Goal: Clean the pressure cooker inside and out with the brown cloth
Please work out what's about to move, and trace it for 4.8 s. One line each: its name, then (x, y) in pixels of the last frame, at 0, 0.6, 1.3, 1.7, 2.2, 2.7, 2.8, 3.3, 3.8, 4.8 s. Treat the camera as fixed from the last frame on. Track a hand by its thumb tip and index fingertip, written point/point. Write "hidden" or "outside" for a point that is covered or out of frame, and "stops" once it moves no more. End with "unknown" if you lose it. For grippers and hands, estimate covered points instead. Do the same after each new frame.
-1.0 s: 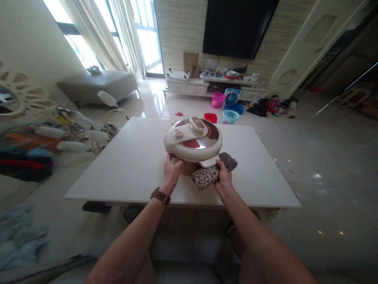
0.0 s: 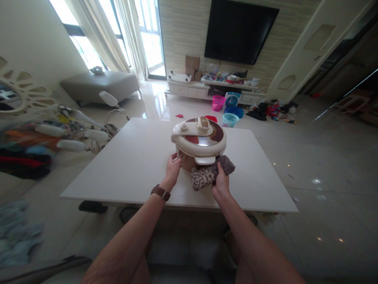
brown patterned cloth: (212, 173) (223, 164) (168, 144) (197, 148) (184, 143) (172, 145) (184, 144) (198, 150) (182, 142) (180, 167)
left hand: (182, 161)/(179, 158) (199, 171)/(209, 174) (162, 144)/(166, 141) (197, 167)/(201, 153) (189, 155)/(187, 143) (183, 154)/(181, 146) (193, 160)/(193, 147) (202, 168)/(206, 155) (189, 157)/(187, 147) (181, 161)/(182, 161)
right hand: (218, 162)/(218, 162) (235, 157)/(228, 154) (213, 160)/(217, 160) (207, 162)/(209, 163) (208, 161)/(211, 166) (208, 160)/(211, 166) (208, 161)/(210, 166) (209, 164)/(208, 163) (209, 160)/(211, 166) (208, 160)/(211, 166)

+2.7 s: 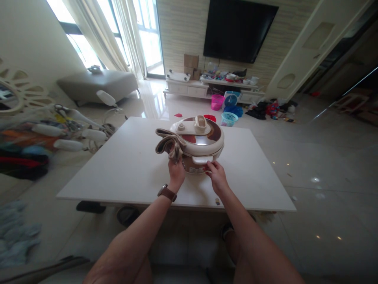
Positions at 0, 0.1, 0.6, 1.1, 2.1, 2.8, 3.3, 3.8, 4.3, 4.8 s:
brown patterned cloth: (169, 144) (181, 144) (196, 149) (179, 142) (178, 167) (184, 167) (180, 162) (185, 172) (189, 170) (171, 163)
left hand: (181, 154)/(179, 145) (190, 160)/(191, 147) (200, 168)/(203, 154) (186, 157)/(185, 146) (179, 161)/(180, 161) (179, 164)/(183, 159) (182, 163)/(180, 160) (185, 168)/(187, 166) (183, 166)/(188, 163) (170, 159)/(172, 156)

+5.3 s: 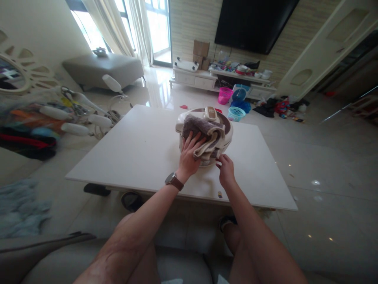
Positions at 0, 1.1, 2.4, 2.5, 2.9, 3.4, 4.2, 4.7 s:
brown patterned cloth: (203, 136) (186, 134) (226, 131) (220, 136) (215, 136) (217, 156) (208, 163) (213, 158)
left hand: (206, 151)/(205, 142) (172, 133)/(182, 130) (206, 153)/(206, 158) unknown
right hand: (217, 154)/(217, 157) (202, 165)/(196, 159) (224, 148)/(225, 131) (215, 151)/(215, 134) (211, 154)/(208, 135) (207, 164)/(207, 159) (212, 160)/(210, 158) (210, 157)/(210, 155)

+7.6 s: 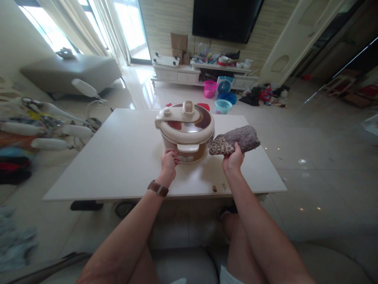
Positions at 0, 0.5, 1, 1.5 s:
brown and cream pressure cooker: (186, 132) (186, 131) (180, 137) (171, 139)
brown patterned cloth: (234, 141) (231, 146) (228, 146) (222, 146)
left hand: (177, 154)/(174, 151) (196, 145)/(198, 152) (162, 152)/(160, 157) (138, 147)/(141, 151)
right hand: (235, 143)/(238, 140) (232, 145)/(233, 142) (229, 144)/(230, 141) (223, 143)/(224, 141)

